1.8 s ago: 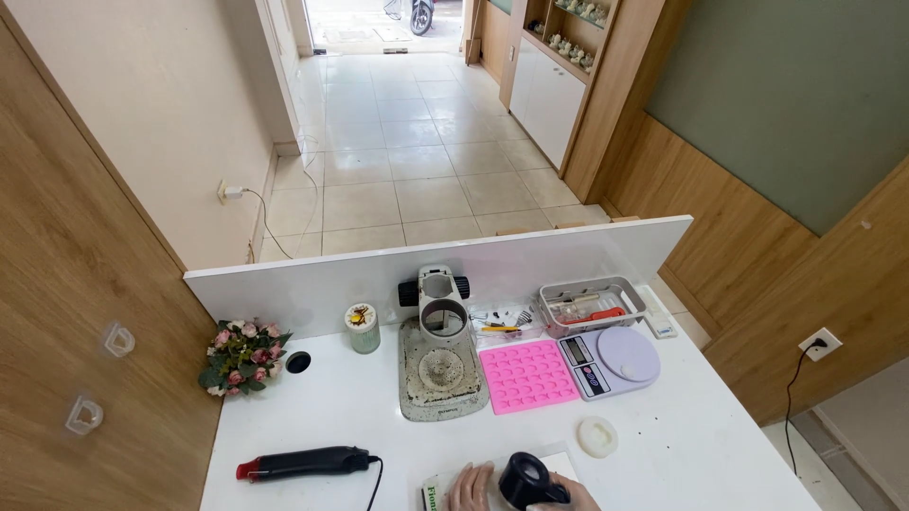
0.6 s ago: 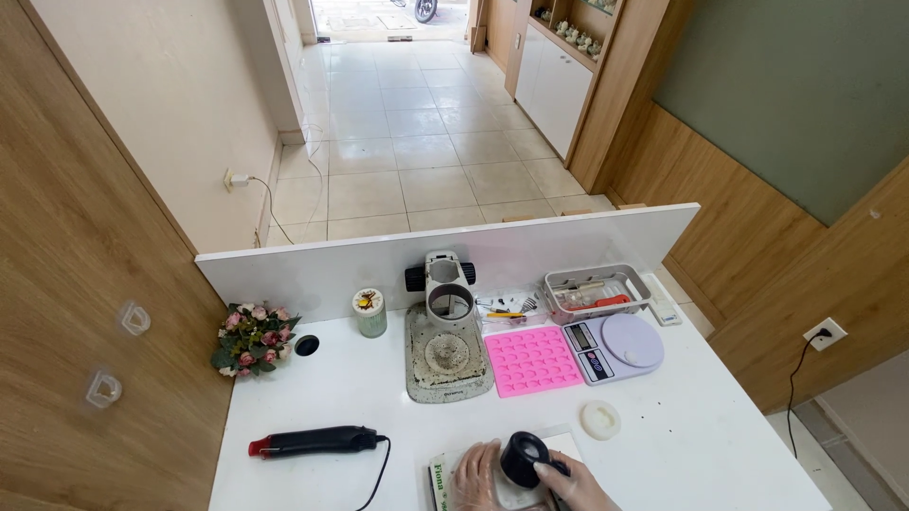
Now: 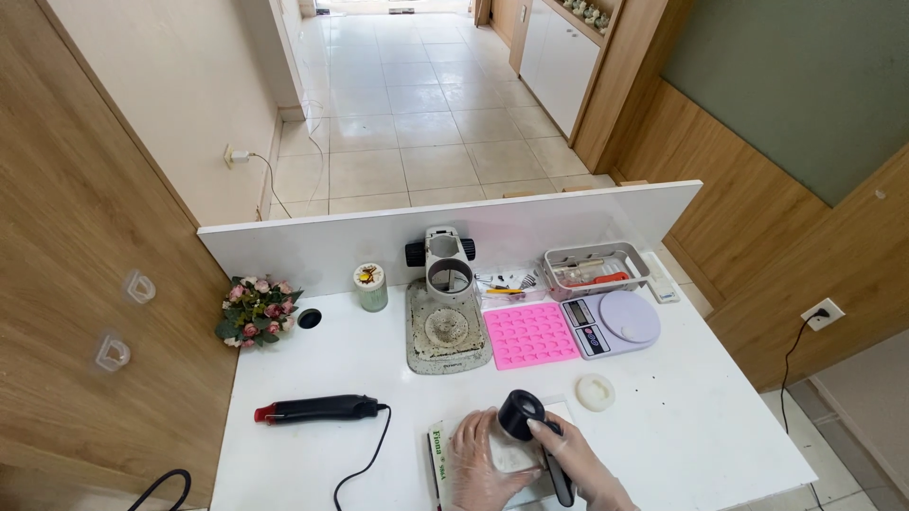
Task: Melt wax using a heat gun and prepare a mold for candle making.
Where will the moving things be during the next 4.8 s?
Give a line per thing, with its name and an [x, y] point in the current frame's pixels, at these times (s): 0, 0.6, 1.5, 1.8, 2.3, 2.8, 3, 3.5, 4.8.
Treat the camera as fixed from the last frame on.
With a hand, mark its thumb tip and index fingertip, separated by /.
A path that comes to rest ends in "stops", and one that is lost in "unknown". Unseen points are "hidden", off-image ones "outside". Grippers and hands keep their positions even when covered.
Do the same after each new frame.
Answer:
black handheld magnifier: [534, 431] [533, 434] [541, 438] [635, 416] [565, 427] [535, 435] [536, 429] [528, 437] [530, 441]
right hand: [530, 428]/[522, 426] [531, 432]/[524, 433] [548, 425]/[538, 444] [670, 405]/[636, 425] [572, 414]/[563, 425] [530, 423]/[531, 431] [533, 419]/[534, 431] [524, 428]/[519, 431] [529, 424]/[519, 432]

